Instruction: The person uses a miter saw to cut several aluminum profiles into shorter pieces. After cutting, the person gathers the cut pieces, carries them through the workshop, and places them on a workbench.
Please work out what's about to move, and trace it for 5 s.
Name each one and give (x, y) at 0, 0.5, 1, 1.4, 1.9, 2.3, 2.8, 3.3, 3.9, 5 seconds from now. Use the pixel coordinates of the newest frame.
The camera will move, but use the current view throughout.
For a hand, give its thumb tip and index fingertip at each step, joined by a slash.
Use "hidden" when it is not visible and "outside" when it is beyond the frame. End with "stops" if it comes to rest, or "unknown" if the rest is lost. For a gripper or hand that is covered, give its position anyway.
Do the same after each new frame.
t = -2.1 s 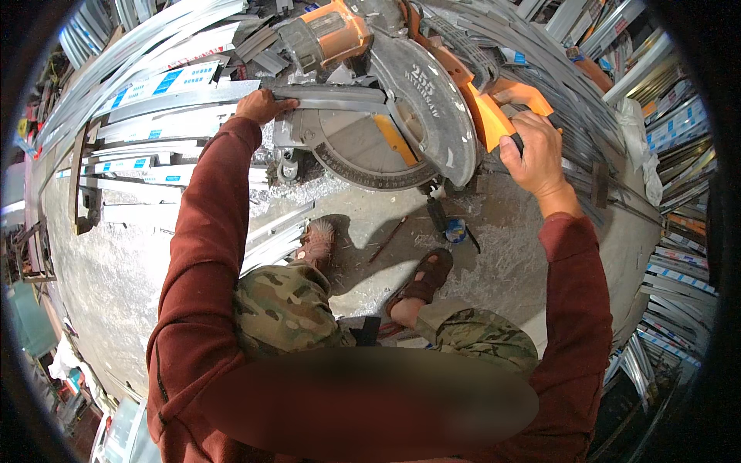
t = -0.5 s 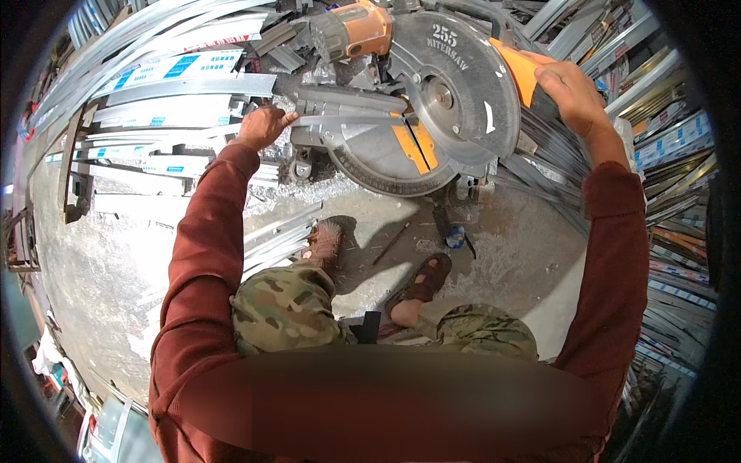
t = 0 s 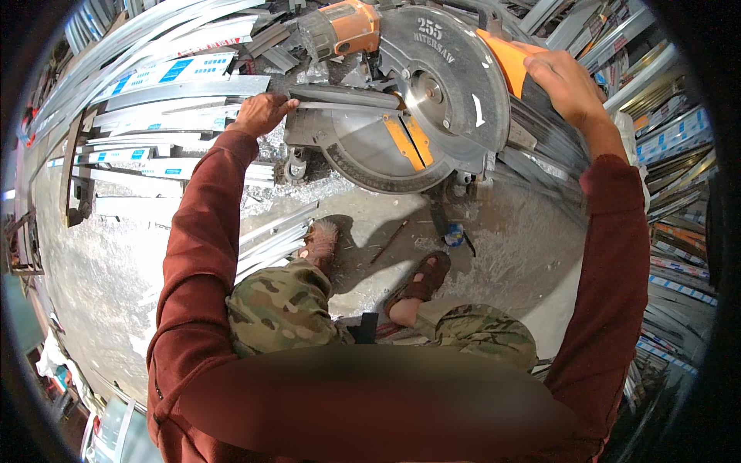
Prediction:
orange and gray miter saw: (426, 83) (432, 91) (433, 101) (435, 107) (438, 110) (435, 111) (432, 97) (416, 79) (383, 124) (383, 124)
single thin aluminum profile: (276, 106) (283, 103) (282, 102) (281, 101) (284, 100) (282, 100) (275, 111) (234, 192) (212, 254) hidden
thick bundle of aluminum profiles: (257, 248) (257, 248) (257, 248) (257, 248) (257, 248) (257, 248) (257, 248) (257, 248) (257, 248) (212, 268)
left hand: (299, 106)/(284, 107) (305, 104)/(284, 104) (309, 104)/(287, 103) (308, 103)/(286, 103) (309, 104)/(284, 104) (307, 103)/(285, 100) (303, 112)/(279, 113) (249, 188)/(234, 195) (232, 258)/(223, 253) (214, 285)/(207, 290)
right hand: (528, 63)/(524, 57) (528, 72)/(519, 58) (523, 111)/(524, 102) (515, 138)/(526, 136) (512, 146)/(524, 144) (510, 152)/(521, 146) (526, 89)/(522, 75) (546, 16)/(550, 21) (526, 242)/(529, 247) (489, 289)/(500, 301)

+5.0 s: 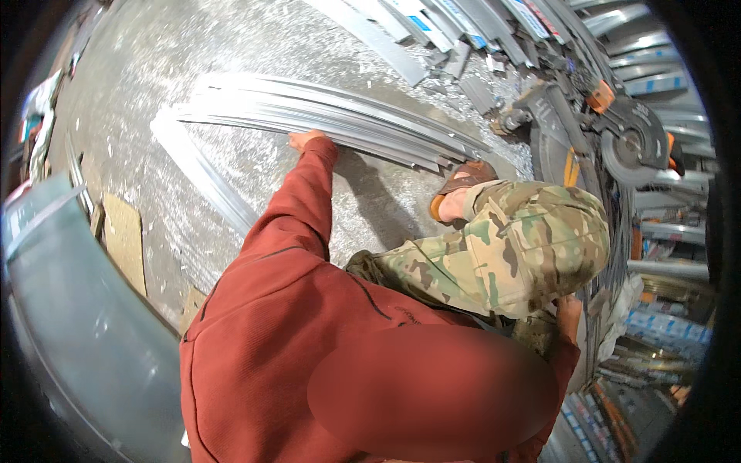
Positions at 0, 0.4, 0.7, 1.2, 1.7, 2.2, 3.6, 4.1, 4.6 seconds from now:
thick bundle of aluminum profiles: (324, 118) (341, 82) (363, 88) (363, 88) (363, 88) (363, 88) (320, 113) (316, 115) (308, 88)
left hand: (312, 133)/(298, 131) (333, 102)/(318, 89) (312, 165)/(305, 156) (271, 185)/(271, 186) outside (313, 67)/(304, 75) (306, 89)/(308, 111) (302, 97)/(303, 115) (278, 68)/(286, 73)
right hand: (563, 295)/(563, 308) (554, 282)/(555, 291) (556, 243)/(553, 247) (555, 213)/(550, 221) (504, 170)/(507, 175) (399, 93)/(404, 94) (319, 96)/(336, 82) (316, 109)/(330, 93) (292, 81)/(297, 70)

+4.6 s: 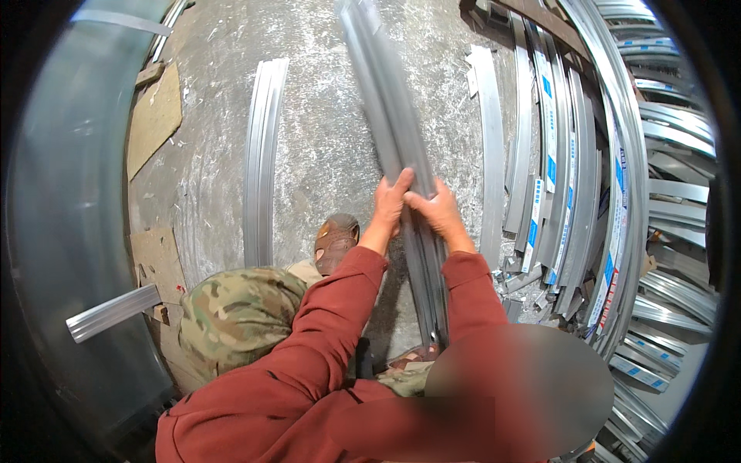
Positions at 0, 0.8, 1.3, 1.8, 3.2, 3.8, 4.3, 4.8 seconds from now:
thick bundle of aluminum profiles: (405, 168) (556, 176) (558, 183) (585, 112) (475, 309) (439, 316) (379, 337) (383, 411)
slim bundle of aluminum profiles: (261, 174) (261, 174) (261, 174) (261, 174) (262, 199) (264, 201) (187, 235) (119, 260)
left hand: (409, 170)/(408, 169) (524, 360)/(553, 283) (516, 405)/(568, 345) (557, 428)/(566, 324) (280, 231)/(251, 225) (270, 234)/(255, 226) (181, 276)/(172, 261) (121, 297)/(118, 287)
right hand: (407, 196)/(419, 180) (485, 317)/(522, 296) (465, 326)/(496, 303) (493, 330)/(524, 294) (434, 426)/(399, 404) (426, 420)/(391, 400) (425, 430)/(376, 422) outside

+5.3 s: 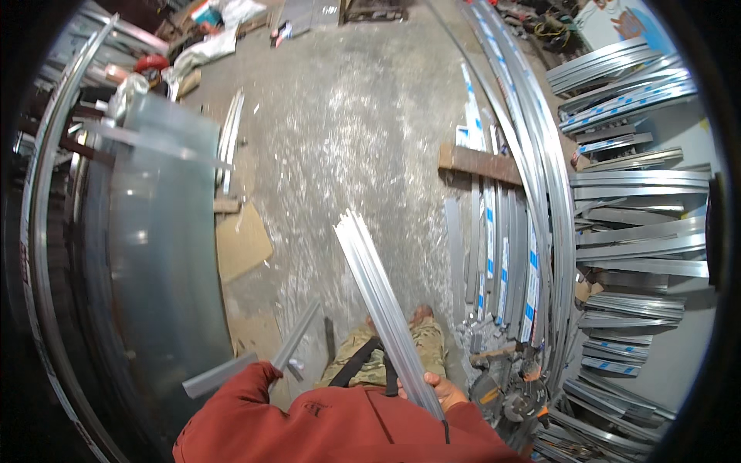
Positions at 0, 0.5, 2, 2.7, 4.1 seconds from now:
thick bundle of aluminum profiles: (394, 330) (376, 148) outside outside outside
slim bundle of aluminum profiles: (287, 350) (281, 262) (373, 29) (396, 2) outside
left hand: (280, 375)/(273, 372) (276, 292)/(269, 292) (365, 29)/(354, 36) outside/(381, 4) outside
right hand: (427, 375)/(399, 381) (424, 184)/(396, 205) outside outside outside

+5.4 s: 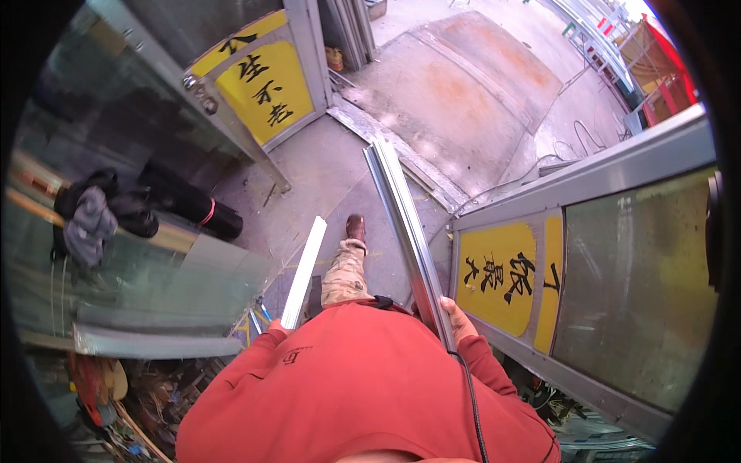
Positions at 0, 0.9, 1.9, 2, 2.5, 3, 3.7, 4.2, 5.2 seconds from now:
thick bundle of aluminum profiles: (415, 249) (489, 61) outside outside outside outside outside outside outside
slim bundle of aluminum profiles: (300, 287) (374, 99) (397, 24) (395, 29) (394, 21) outside outside outside outside
left hand: (293, 329)/(283, 323) (365, 126)/(355, 124) (398, 33)/(387, 34) (399, 37)/(390, 40) (398, 28)/(390, 31) outside outside outside outside
right hand: (446, 297)/(426, 301) (509, 81)/(486, 90) outside/(470, 5) outside outside outside outside outside outside

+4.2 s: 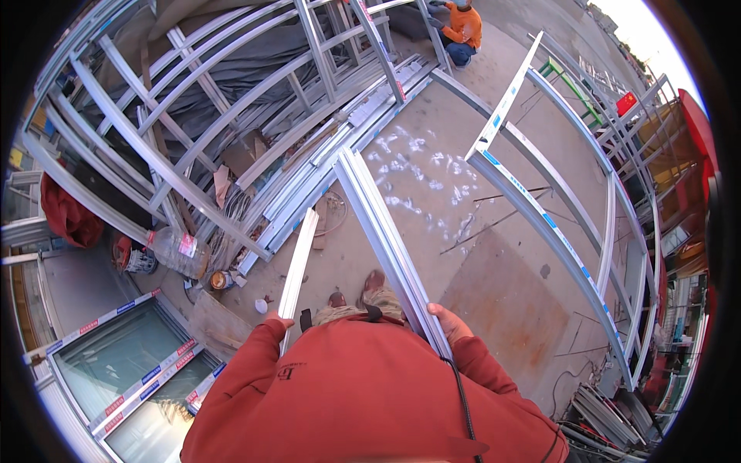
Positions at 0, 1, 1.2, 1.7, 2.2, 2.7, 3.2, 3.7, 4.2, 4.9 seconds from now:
thick bundle of aluminum profiles: (396, 257) (423, 111) (424, 103) (431, 93) (451, 79) (445, 66) (446, 68) (453, 68) (443, 65) (433, 44)
slim bundle of aluminum profiles: (294, 281) (319, 187) (329, 145) (344, 121) (367, 110) (343, 116) (350, 114) (358, 108) (347, 114) (354, 101)
left hand: (293, 323)/(284, 316) (305, 224)/(294, 222) (306, 177)/(295, 172) (333, 136)/(325, 129) (348, 130)/(339, 127) (328, 138)/(317, 135) (330, 136)/(320, 133) (337, 125)/(331, 123) (326, 129)/(318, 128) (331, 114)/(325, 112)
right hand: (431, 306)/(407, 314) (450, 143)/(428, 154) (445, 132)/(422, 142) (446, 110)/(426, 124) (460, 104)/(442, 116) (456, 87)/(436, 99) (455, 87)/(433, 102) (460, 83)/(437, 97) (452, 79)/(430, 93) (446, 51)/(429, 63)

